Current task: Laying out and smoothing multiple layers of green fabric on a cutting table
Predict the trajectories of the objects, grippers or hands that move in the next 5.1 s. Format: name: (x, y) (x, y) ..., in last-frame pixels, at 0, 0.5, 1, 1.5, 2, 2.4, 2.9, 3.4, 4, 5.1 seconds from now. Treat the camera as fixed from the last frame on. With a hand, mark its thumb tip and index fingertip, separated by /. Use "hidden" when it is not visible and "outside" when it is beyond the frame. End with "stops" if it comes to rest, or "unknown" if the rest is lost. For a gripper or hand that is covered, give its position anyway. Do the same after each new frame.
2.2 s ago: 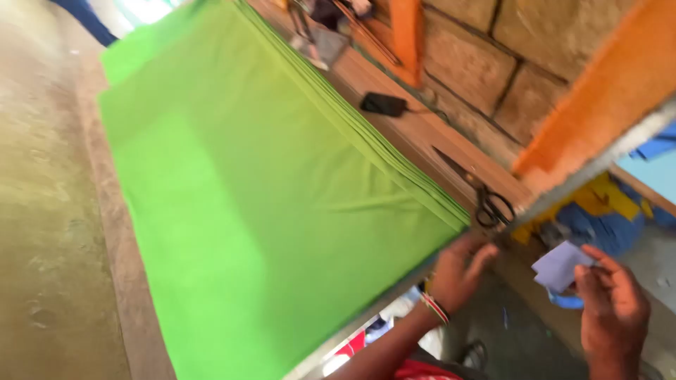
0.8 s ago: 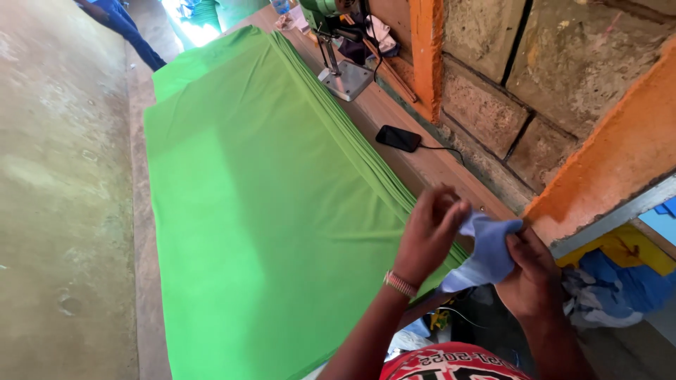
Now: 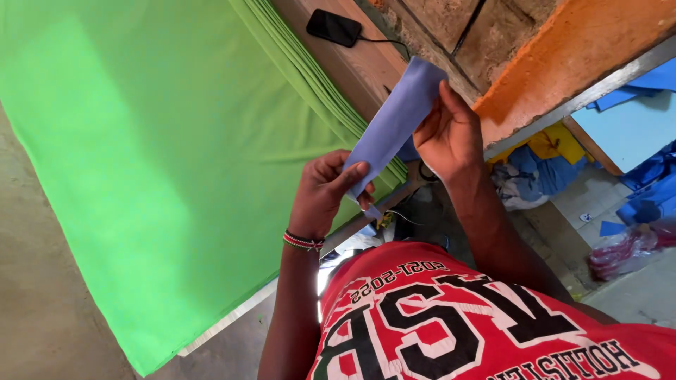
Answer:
light blue fabric strip: (396, 121) (404, 129) (373, 156) (337, 156) stops
green fabric sheet: (180, 127) (180, 127) (180, 127) (164, 140) (157, 108) (168, 95) (194, 96) (192, 107) (199, 125) (145, 105)
left hand: (368, 167)/(369, 169) (343, 186)/(345, 187) (325, 175)/(319, 175) (308, 176)/(305, 170) (329, 150)/(322, 139) (346, 122)/(334, 114) (374, 142)/(370, 143) (373, 142)/(374, 146) (366, 147)/(372, 137) (300, 78)/(284, 72)
right hand: (445, 84)/(433, 79) (444, 82)/(448, 81) (384, 127)/(396, 102) (359, 137)/(338, 105) (353, 150)/(352, 128) (366, 163)/(361, 136) (363, 145)/(366, 140) (373, 164)/(375, 159) (387, 176)/(387, 169) (338, 127)/(337, 113)

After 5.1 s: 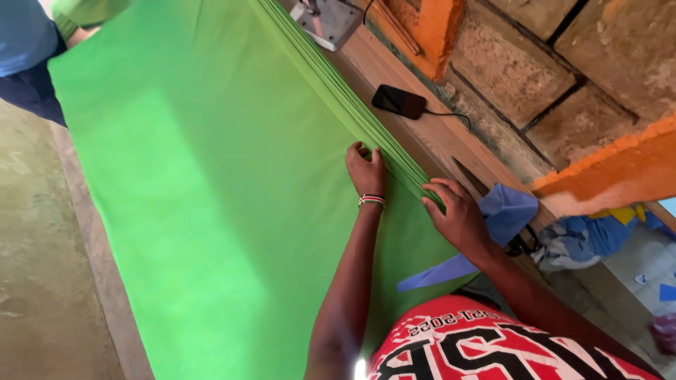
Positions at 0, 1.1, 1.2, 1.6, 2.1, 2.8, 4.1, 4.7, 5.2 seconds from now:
green fabric sheet: (227, 174) (226, 190) outside stops
left hand: (377, 150)/(360, 144) (383, 157)/(379, 146) (372, 181)/(369, 170) (424, 302)/(427, 276) (420, 304)/(414, 281) outside outside outside outside
right hand: (425, 203)/(424, 189) (415, 174)/(417, 157) (445, 186)/(447, 171) (463, 233)/(463, 215) (415, 279)/(413, 251) (383, 379)/(372, 377) outside outside outside

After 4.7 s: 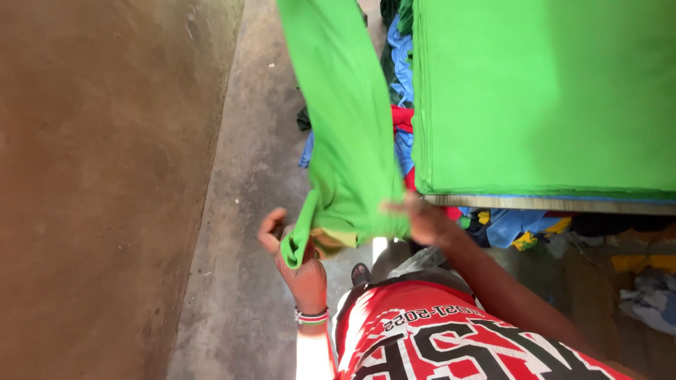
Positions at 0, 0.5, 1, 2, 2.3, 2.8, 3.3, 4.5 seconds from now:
green fabric sheet: (343, 106) (307, 150) (283, 146) (360, 111) (366, 108) (368, 97) (366, 85) (368, 95)
left hand: (310, 228)/(312, 237) (116, 308)/(140, 283) (90, 248)/(119, 237) (320, 181)/(322, 180) (329, 182)/(329, 183) (330, 190)/(326, 181) (373, 182)/(371, 189) (369, 190)/(374, 184)
right hand: (379, 211)/(377, 203) (378, 246)/(403, 235) (407, 251)/(401, 240) (428, 181)/(430, 188) (404, 218)/(408, 215) (435, 181)/(444, 193) (386, 206)/(398, 207) (392, 201)/(386, 206)

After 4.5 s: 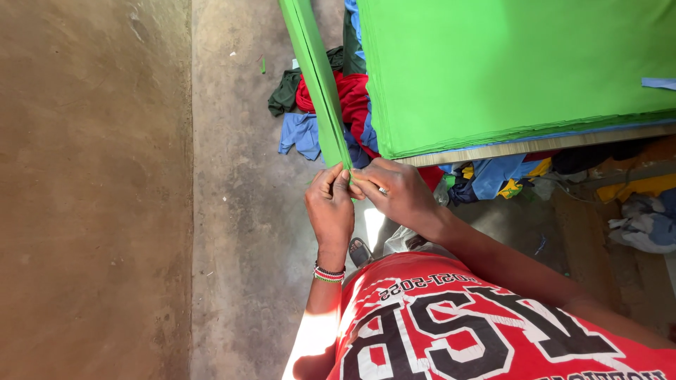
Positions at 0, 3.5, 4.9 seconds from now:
green fabric sheet: (315, 74) outside (493, 0)
left hand: (337, 171)/(341, 164) (338, 151)/(336, 149) (400, 111)/(378, 107)
right hand: (359, 178)/(353, 184) outside outside

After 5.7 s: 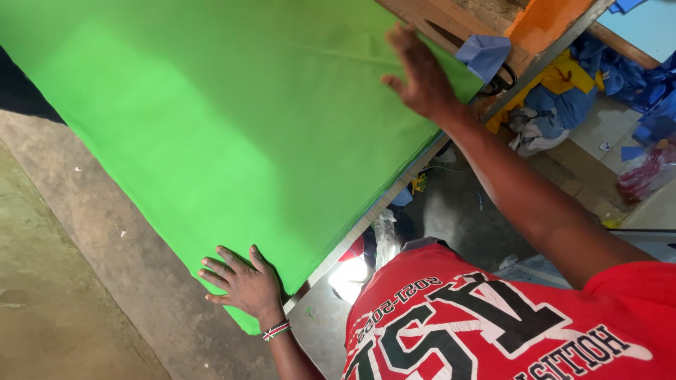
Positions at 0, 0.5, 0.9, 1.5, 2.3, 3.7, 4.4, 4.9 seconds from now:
green fabric sheet: (238, 111) (226, 118) (217, 120) (239, 102) (242, 30) (243, 50) (234, 51) (231, 48)
left hand: (251, 250)/(216, 249) (252, 250)/(217, 250) (251, 250)/(215, 252) (276, 215)/(249, 217) (397, 35)/(366, 36) (405, 59)/(401, 61) (406, 66)/(403, 67) (421, 66)/(417, 67)
right hand: (386, 80)/(392, 39) (380, 96)/(382, 60) (380, 96)/(381, 62) (396, 48)/(396, 28) (412, 28)/(407, 29) (416, 46)/(388, 23) (405, 47)/(382, 24) (387, 31)/(378, 15)

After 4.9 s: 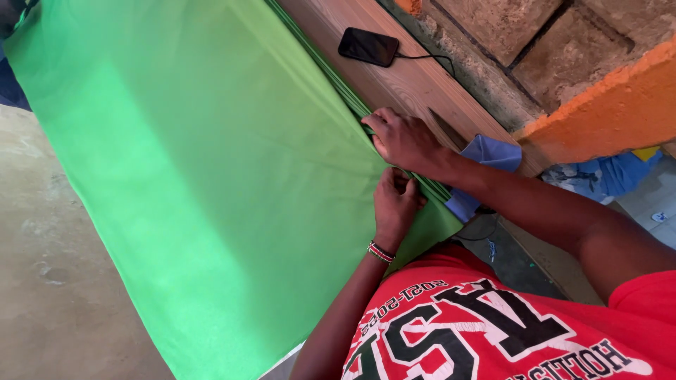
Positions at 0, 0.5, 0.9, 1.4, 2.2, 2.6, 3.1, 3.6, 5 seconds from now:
green fabric sheet: (206, 169) (288, 94) (227, 141) (212, 180) (212, 180) (214, 178) (208, 194) (226, 223) (191, 290)
left hand: (413, 181)/(409, 181) (419, 191)/(415, 197) (418, 189)/(412, 193) (419, 189)/(414, 191) (424, 192)/(417, 192) (441, 199)/(428, 184) (451, 218)/(438, 196) (266, 283)/(249, 276) outside
right hand: (379, 139)/(370, 124) (353, 114)/(351, 109) (329, 98)/(342, 96) (311, 71)/(303, 63) (291, 45)/(296, 42) (295, 44)/(297, 33) (296, 137)/(294, 106) (361, 224)/(362, 177) outside/(236, 367)

